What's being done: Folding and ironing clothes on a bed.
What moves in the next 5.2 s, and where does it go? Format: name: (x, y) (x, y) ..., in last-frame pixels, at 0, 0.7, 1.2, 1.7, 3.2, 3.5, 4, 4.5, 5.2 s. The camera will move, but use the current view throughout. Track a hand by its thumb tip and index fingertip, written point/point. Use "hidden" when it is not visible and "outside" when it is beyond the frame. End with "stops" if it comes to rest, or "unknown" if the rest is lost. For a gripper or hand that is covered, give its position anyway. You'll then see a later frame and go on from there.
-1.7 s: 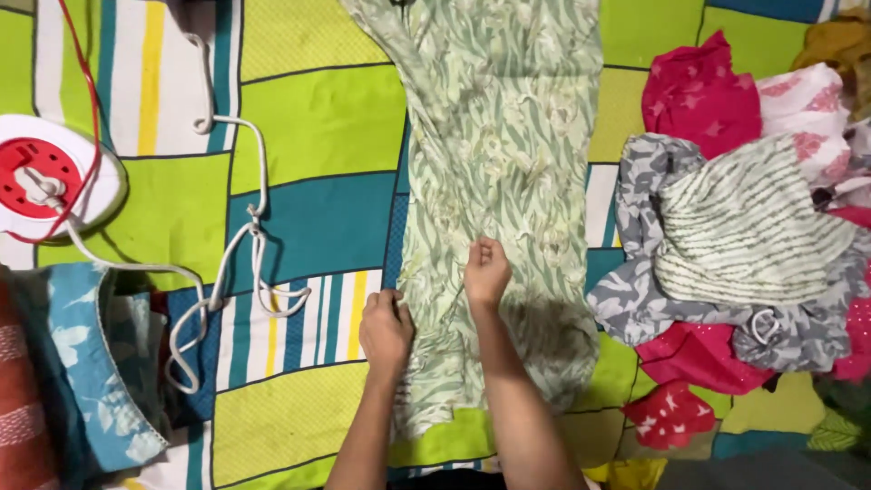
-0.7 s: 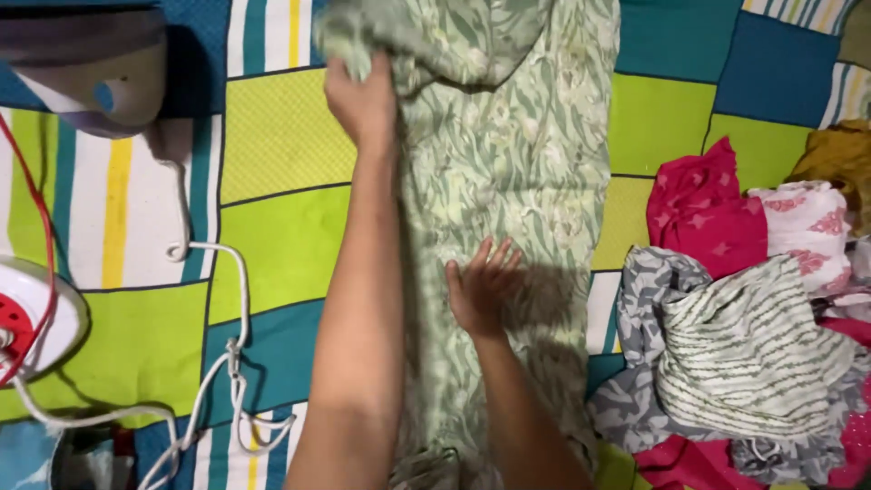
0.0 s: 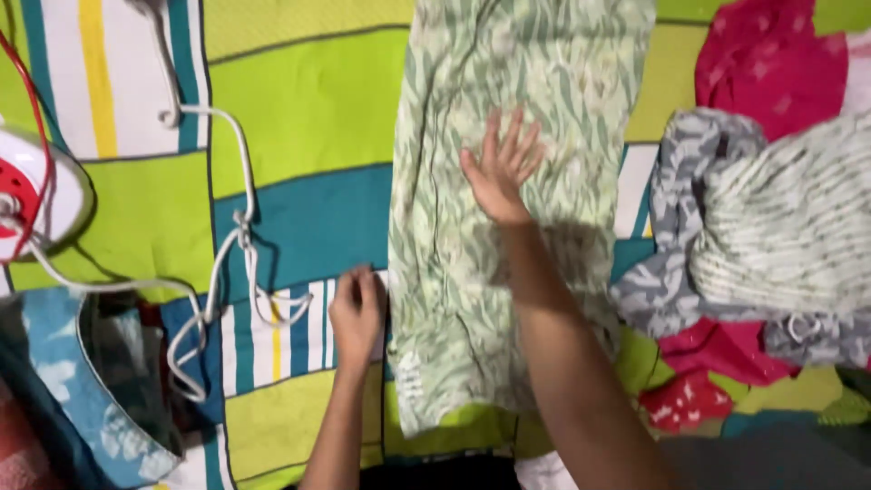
light green leaf-print dress: (510, 163) (499, 236) (493, 230) (513, 252) (488, 270) (470, 276) (464, 306) (478, 303) (505, 280)
left hand: (366, 275)/(369, 274) (395, 383)/(383, 361) (542, 415)/(546, 394) (529, 424)/(532, 402) (290, 386)/(316, 358) (333, 343)/(273, 323) (279, 380)/(259, 351) (273, 428)/(247, 424) (562, 414)/(557, 397)
right hand: (463, 157)/(500, 119) (582, 358)/(600, 338) (630, 371)/(632, 370) (709, 383)/(709, 386) (520, 420)/(521, 415) (488, 396)/(486, 387) (460, 417)/(462, 390) (473, 398)/(490, 360) (615, 389)/(613, 373)

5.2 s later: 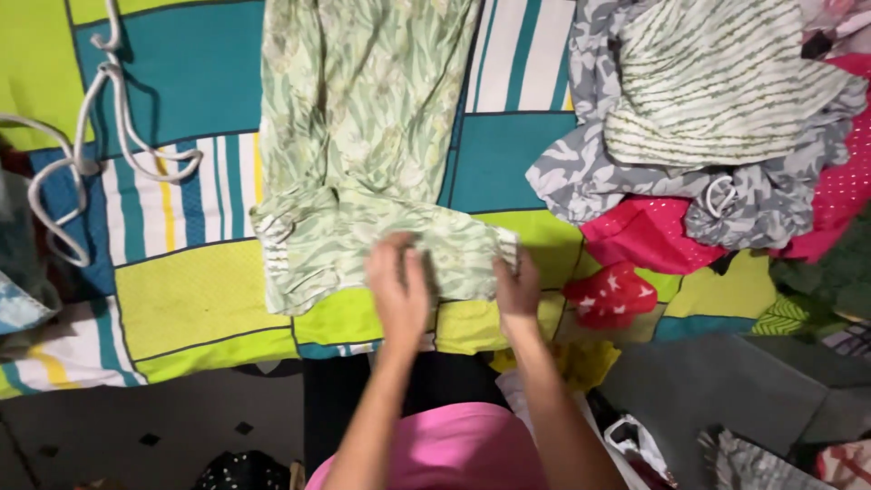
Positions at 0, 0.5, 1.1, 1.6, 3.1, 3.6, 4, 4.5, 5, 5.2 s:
light green leaf-print dress: (365, 122) (353, 131) (365, 123) outside (344, 32) (349, 51) (365, 98) (370, 126) (364, 67) (365, 56)
left hand: (410, 251)/(410, 239) (312, 242)/(341, 219) (374, 225)/(370, 209) (426, 87)/(410, 67) (319, 64)/(316, 57) (236, 160)/(226, 148) (272, 239)/(315, 218) (333, 326)/(357, 300) (309, 126)/(293, 121) (313, 111)/(288, 114)
right hand: (498, 259)/(498, 246) (386, 259)/(389, 243) (408, 235)/(423, 213) (442, 73)/(443, 72) (366, 160)/(361, 128) (414, 191)/(399, 162) (407, 234)/(366, 230) (442, 310)/(414, 289) (438, 139)/(447, 135) (432, 107)/(440, 111)

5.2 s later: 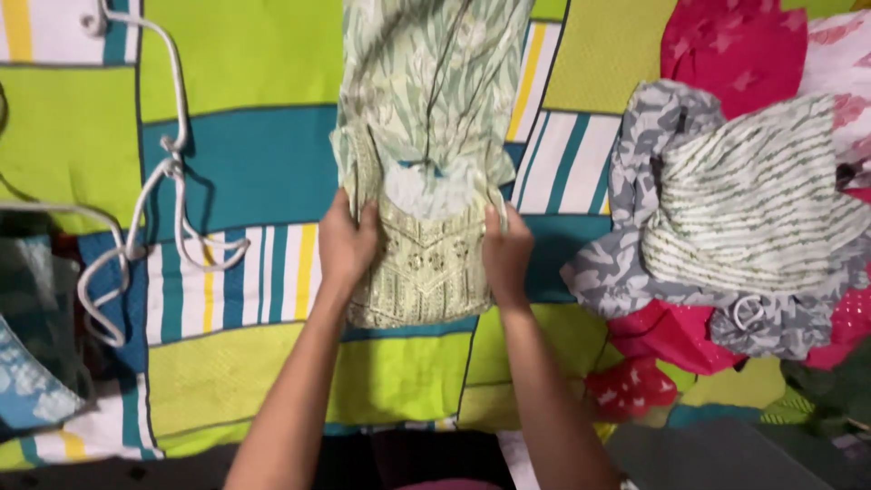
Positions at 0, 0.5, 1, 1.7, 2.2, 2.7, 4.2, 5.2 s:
light green leaf-print dress: (429, 157) (425, 137) (426, 152) (415, 180) (417, 161) (413, 83) (428, 76) (418, 45)
left hand: (374, 208)/(348, 205) (349, 126)/(351, 140) (375, 346)/(393, 256) (358, 417)/(368, 354) (412, 180)/(317, 118) (402, 88)/(313, 38) outside outside
right hand: (489, 210)/(493, 208) (488, 147)/(480, 139) (422, 329)/(433, 255) (435, 407)/(400, 366) (413, 71)/(407, 17) outside outside outside

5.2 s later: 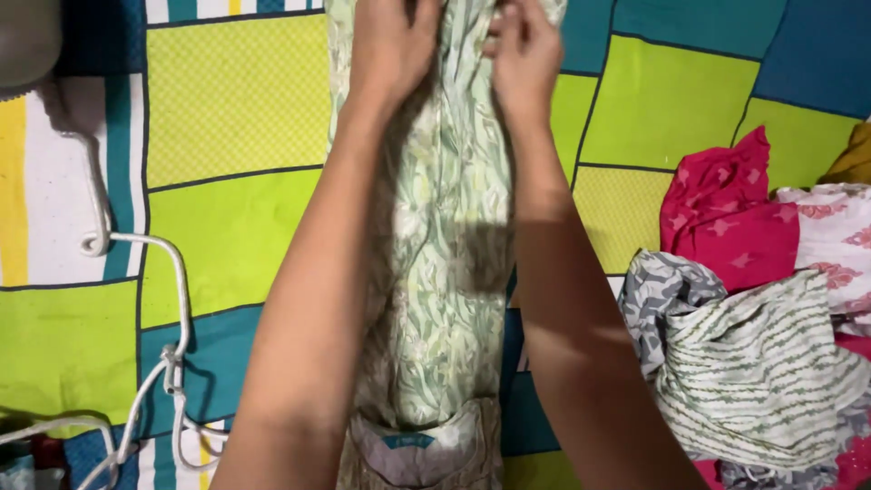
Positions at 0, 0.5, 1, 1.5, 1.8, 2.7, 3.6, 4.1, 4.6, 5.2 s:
light green leaf-print dress: (438, 231) (432, 218) (437, 218) (430, 275) (427, 356) (429, 323) (423, 345) (428, 351) (422, 347) (436, 323)
right hand: (508, 12)/outside outside (534, 21)/outside (430, 306)/(454, 268) (469, 370)/(466, 331) (496, 387)/(483, 369) (491, 385)/(499, 372) (501, 440)/(458, 384) (490, 424)/(447, 412) (513, 394)/(521, 375)

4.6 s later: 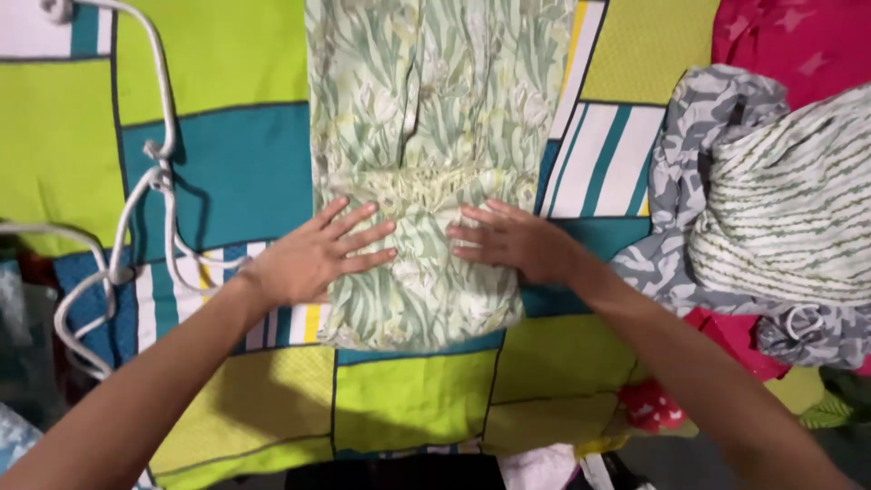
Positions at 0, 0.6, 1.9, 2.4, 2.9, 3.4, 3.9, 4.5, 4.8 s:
light green leaf-print dress: (429, 184) (445, 155) (433, 138) (441, 50) (433, 101) (431, 117) (438, 121) (424, 148) (435, 136)
left hand: (326, 297)/(399, 247) (364, 230)/(353, 225) (308, 279)/(372, 177) (301, 75)/(303, 125) (330, 143)/(302, 143) (380, 120)/(346, 67) (383, 126)/(346, 80) (317, 189)/(293, 169) (317, 225)/(309, 228)
right hand: (501, 268)/(457, 251) (526, 237)/(533, 223) (534, 239)/(498, 167) (558, 128)/(549, 142) (499, 177)/(521, 179) (490, 137)/(541, 97) (454, 127)/(499, 83) (524, 199)/(545, 178) (516, 238)/(527, 235)

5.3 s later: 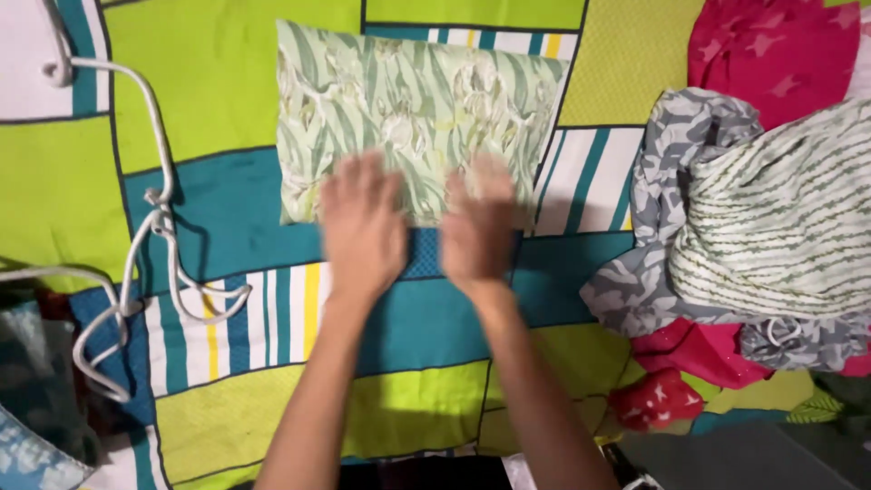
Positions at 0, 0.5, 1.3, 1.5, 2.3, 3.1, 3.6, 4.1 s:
light green leaf-print dress: (415, 129) (413, 132) (324, 158) (324, 158) (324, 158) (382, 168) (394, 143) (398, 144)
purple and white corded iron: outside outside outside outside (277, 167) (353, 227) (478, 130) (525, 154)
left hand: (386, 215)/(376, 169) (364, 152)/(287, 129) (124, 215)/(90, 201) (220, 237)/(103, 190) (242, 250)/(129, 195) (270, 123)/(282, 70) (351, 140)/(338, 82) (351, 134)/(337, 75)
right hand: (460, 209)/(466, 172) (477, 154)/(535, 141) (288, 171)/(293, 142) (67, 43)/outside (278, 150)/(300, 116) (355, 230)/(373, 199) (495, 128)/(513, 97) (565, 148)/(581, 125)

